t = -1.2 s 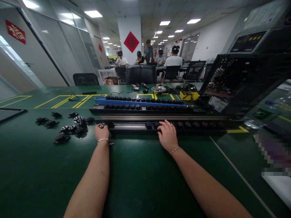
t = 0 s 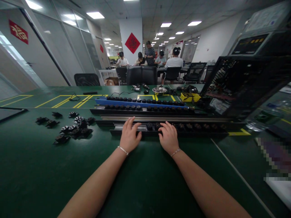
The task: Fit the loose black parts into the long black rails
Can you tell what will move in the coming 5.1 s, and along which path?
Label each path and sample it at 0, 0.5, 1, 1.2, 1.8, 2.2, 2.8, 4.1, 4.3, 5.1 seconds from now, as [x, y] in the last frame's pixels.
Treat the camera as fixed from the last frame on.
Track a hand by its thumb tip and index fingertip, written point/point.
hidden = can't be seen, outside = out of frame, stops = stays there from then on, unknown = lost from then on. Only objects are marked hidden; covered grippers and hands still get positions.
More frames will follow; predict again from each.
black finned plastic part: [150, 127] [150, 126] [142, 126] [141, 126] [130, 125] [125, 125] [118, 125] [97, 126] [92, 129] [92, 130]
left hand: [138, 132]/[139, 124] [152, 140]/[154, 128] [145, 138]/[146, 128] [145, 138]/[146, 127] [137, 131]/[135, 126] [129, 128]/[130, 126] [122, 127]/[123, 127] [102, 126]/[103, 129] [97, 129]/[97, 131] [146, 135]/[148, 127]

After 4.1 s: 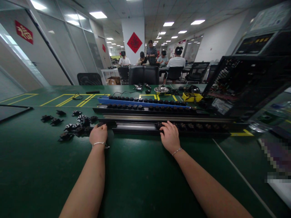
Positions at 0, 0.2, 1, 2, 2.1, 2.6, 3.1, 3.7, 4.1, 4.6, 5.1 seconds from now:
black finned plastic part: [100, 125] [95, 127] stops
black finned plastic part: [159, 125] [159, 125] [159, 125] [153, 125] [152, 126] [147, 125] [140, 124] [126, 124] [119, 124] [112, 124] [111, 125]
left hand: [105, 125]/[106, 128] [99, 127]/[99, 129] [147, 134]/[150, 127] [156, 137]/[157, 127] [155, 137]/[156, 127] [149, 137]/[151, 127] [141, 136]/[144, 126] [129, 134]/[130, 126] [125, 133]/[122, 126] [119, 129]/[115, 125] [116, 128]/[113, 125]

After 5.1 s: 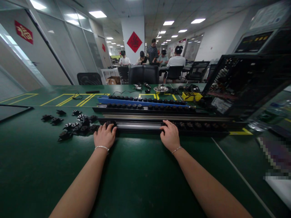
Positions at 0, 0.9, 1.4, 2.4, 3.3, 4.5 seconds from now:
black finned plastic part: [110, 124] [109, 124] [109, 123] [98, 127] [95, 129] [95, 129]
black finned plastic part: hidden hidden hidden hidden [161, 126] [148, 126]
left hand: [115, 128]/[113, 125] [114, 127]/[112, 125] [112, 127]/[111, 125] [101, 128]/[99, 126] [125, 129]/[125, 127] [151, 137]/[152, 127]
right hand: [164, 132]/[160, 130] [163, 131]/[159, 130] [162, 131]/[158, 130] [162, 132]/[158, 130] [162, 131]/[161, 124] [158, 136]/[153, 127]

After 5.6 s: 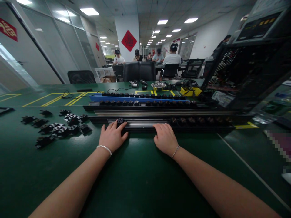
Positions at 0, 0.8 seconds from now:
black finned plastic part: [121, 122] [104, 122]
left hand: [128, 132]/[126, 122] [112, 125]/[110, 123]

